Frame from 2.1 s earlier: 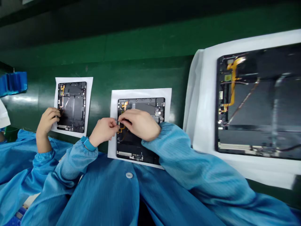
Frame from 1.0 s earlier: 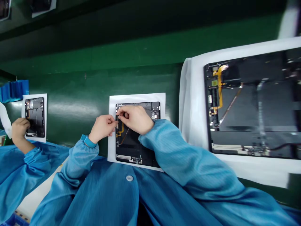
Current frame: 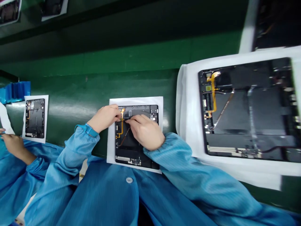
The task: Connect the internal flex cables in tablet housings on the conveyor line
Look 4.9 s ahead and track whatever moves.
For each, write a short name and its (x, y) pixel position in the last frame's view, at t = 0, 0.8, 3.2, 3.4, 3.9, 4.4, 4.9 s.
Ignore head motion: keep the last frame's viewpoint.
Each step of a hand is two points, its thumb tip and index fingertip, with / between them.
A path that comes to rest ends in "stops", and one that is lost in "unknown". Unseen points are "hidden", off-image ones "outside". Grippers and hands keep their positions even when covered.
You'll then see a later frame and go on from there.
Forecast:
black tablet housing on white foam sheet: (279, 22) (279, 22) (126, 128) (129, 138) stops
left hand: (118, 120)/(119, 121) (112, 122)/(107, 124) (108, 130)/(111, 128) (111, 142)/(110, 143) (111, 128)/(110, 129) (109, 128)/(108, 128) (110, 122)/(108, 123)
right hand: (130, 123)/(125, 123) (134, 126)/(126, 119) (148, 144)/(151, 150) (150, 155)/(150, 143) (149, 155)/(149, 140) (125, 122)/(120, 116) (123, 127)/(118, 124)

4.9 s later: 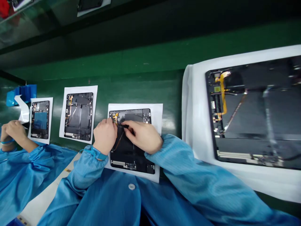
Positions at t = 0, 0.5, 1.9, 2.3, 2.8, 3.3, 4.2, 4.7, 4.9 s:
left hand: (113, 124)/(110, 124) (113, 122)/(110, 124) (112, 130)/(111, 130) (110, 134)/(109, 133) (111, 119)/(109, 115) (107, 118)/(108, 118) (109, 119)/(109, 120) (110, 117)/(111, 118) (107, 125)/(105, 126)
right hand: (126, 129)/(121, 125) (125, 131)/(120, 128) (125, 134)/(120, 131) (124, 135)/(120, 132) (123, 135)/(118, 133) (121, 133)/(116, 131) (113, 130)/(112, 120) (118, 128)/(112, 120) (118, 121)/(111, 118)

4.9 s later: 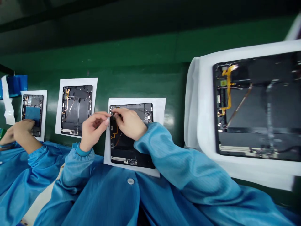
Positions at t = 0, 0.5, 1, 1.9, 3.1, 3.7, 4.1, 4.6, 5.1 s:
left hand: (108, 120)/(106, 121) (105, 123)/(105, 123) (109, 122)/(109, 124) (110, 125)/(109, 123) (116, 118)/(116, 123) (121, 123)/(124, 127) (114, 121)/(117, 123) (121, 120)/(120, 122) (124, 118)/(123, 121)
right hand: (118, 116)/(111, 113) (111, 113)/(110, 111) (114, 117)/(111, 114) (116, 118)/(110, 120) (126, 124)/(124, 128) (128, 125)/(127, 129) (126, 121)/(124, 123) (128, 123)/(125, 123) (129, 122)/(127, 124)

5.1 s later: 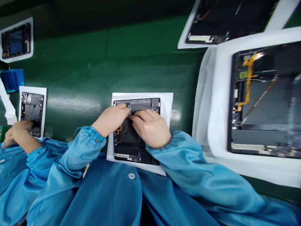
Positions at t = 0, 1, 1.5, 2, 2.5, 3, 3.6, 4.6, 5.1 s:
left hand: (127, 114)/(125, 117) (115, 137)/(115, 140) (115, 137)/(114, 141) (115, 137)/(113, 141) (115, 131)/(113, 134) (116, 126)/(112, 130) (116, 122)/(113, 125) (116, 117)/(115, 120) (121, 113)/(121, 118)
right hand: (133, 118)/(130, 120) (120, 133)/(119, 136) (120, 131)/(117, 134) (119, 126)/(115, 128) (119, 123)/(115, 126) (118, 117)/(116, 120) (119, 116)/(116, 117) (125, 119)/(122, 120) (129, 117)/(126, 118)

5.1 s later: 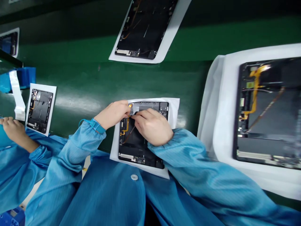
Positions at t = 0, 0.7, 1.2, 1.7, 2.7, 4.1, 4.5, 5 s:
black tablet housing on white foam sheet: (143, 134) (143, 134) (143, 132) (92, 110) (77, 101) stops
black tablet housing on white foam sheet: (145, 26) (145, 26) (145, 26) (145, 26) hidden (140, 132) stops
left hand: (127, 114)/(126, 119) (116, 118)/(112, 119) (120, 134)/(117, 136) (73, 113)/(72, 113) (100, 117)/(103, 114) (110, 127)/(110, 125) (116, 123)/(119, 121) (120, 117)/(118, 117)
right hand: (135, 118)/(131, 119) (136, 122)/(131, 119) (164, 149)/(171, 134) (133, 128)/(132, 114) unknown

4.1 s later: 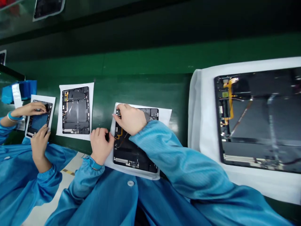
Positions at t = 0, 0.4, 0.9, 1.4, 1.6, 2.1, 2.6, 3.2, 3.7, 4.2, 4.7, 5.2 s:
left hand: (108, 135)/(108, 133) (113, 131)/(116, 128) (117, 125)/(115, 125) (116, 124)/(115, 125) (118, 124)/(116, 125) (121, 121)/(120, 123) (123, 121)/(120, 123) (127, 123)/(128, 126) (125, 121)/(127, 122) (127, 121)/(126, 124) (130, 120)/(127, 123) (116, 116)/(113, 119)
right hand: (115, 115)/(118, 111) (120, 120)/(119, 120) (124, 123)/(120, 123) (123, 122)/(119, 124) (128, 125)/(126, 127) (132, 127)/(128, 127) (131, 127)/(128, 127) (132, 127)/(132, 130) (133, 126)/(129, 125) (134, 127)/(130, 126) (134, 127)/(131, 127) (134, 130)/(129, 129)

